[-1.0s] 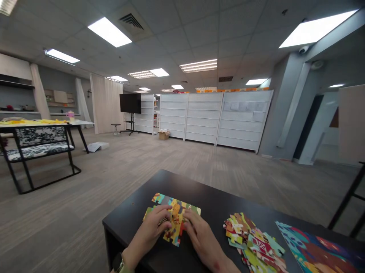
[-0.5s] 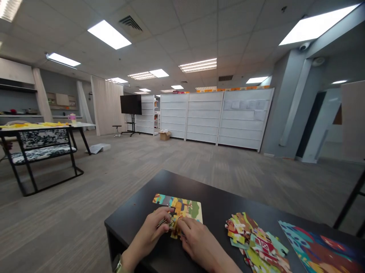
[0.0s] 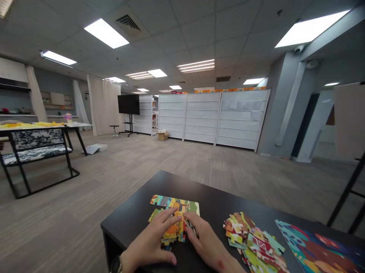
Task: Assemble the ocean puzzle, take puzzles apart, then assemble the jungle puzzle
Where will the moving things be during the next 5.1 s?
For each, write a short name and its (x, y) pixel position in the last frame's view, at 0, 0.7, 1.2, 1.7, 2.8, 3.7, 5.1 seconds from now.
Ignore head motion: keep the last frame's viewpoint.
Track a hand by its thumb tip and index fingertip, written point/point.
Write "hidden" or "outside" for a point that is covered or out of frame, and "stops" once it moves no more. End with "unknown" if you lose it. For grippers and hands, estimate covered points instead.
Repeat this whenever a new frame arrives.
small colorful jigsaw puzzle: (176, 217) (175, 220) (176, 221) (177, 218) (180, 219) (183, 220) (183, 223)
orange-topped stack of puzzle pieces: hidden hidden hidden hidden (165, 227) (166, 226) (157, 240)
left hand: (178, 269)/(182, 218) (172, 234)/(173, 210) (172, 235)/(175, 217) (165, 231)/(170, 215) (163, 235)/(174, 218) (164, 234)/(171, 220) (177, 247)/(183, 231)
right hand: (187, 226)/(181, 214) (184, 235)/(179, 224) (185, 227)/(181, 216) (182, 244)/(181, 235) (181, 248)/(177, 235) (179, 251)/(178, 236) (193, 215)/(189, 216)

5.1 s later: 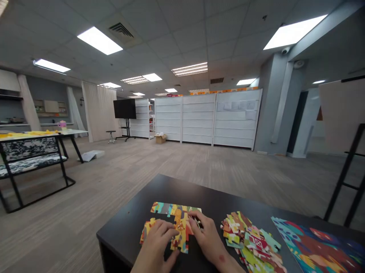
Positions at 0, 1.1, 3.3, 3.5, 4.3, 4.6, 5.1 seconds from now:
small colorful jigsaw puzzle: (180, 226) (183, 242) (191, 247) (190, 250) (194, 247) (196, 247) (200, 246)
left hand: (175, 251)/(180, 234) outside unknown
right hand: (189, 218)/(185, 219) (190, 229)/(192, 225) (196, 245)/(193, 235) (195, 244)/(194, 235) (202, 264)/(197, 236) (203, 265)/(197, 238) (199, 261)/(194, 233)

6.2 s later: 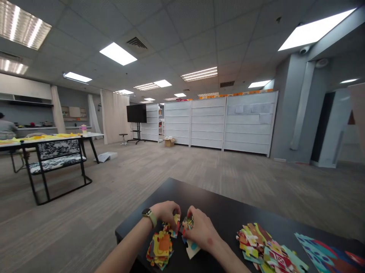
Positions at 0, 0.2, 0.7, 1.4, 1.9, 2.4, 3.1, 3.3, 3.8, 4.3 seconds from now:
small colorful jigsaw puzzle: (189, 234) (196, 230) (192, 229) (191, 232) (190, 237) (190, 243) (200, 226) (200, 217) (194, 230) (195, 232)
orange-topped stack of puzzle pieces: (161, 248) (161, 248) (161, 248) (167, 245) (171, 244) (177, 245) (173, 254) (175, 242) (187, 245) hidden
left hand: (175, 234)/(179, 219) (175, 234)/(180, 219) (186, 210)/(188, 200) (169, 262)/(172, 224) (170, 256)/(181, 228) (174, 258)/(188, 228) (171, 259)/(182, 230) (176, 250)/(182, 226) (191, 245)/(190, 217) (196, 250)/(198, 216)
right hand: (187, 234)/(189, 220) (194, 229)/(196, 217) (201, 211)/(197, 203) (199, 231)/(196, 216) (196, 238)/(191, 218) (193, 248)/(187, 218) (205, 233)/(198, 210) (202, 224)/(197, 207) (202, 235)/(197, 208) (201, 217)/(199, 206)

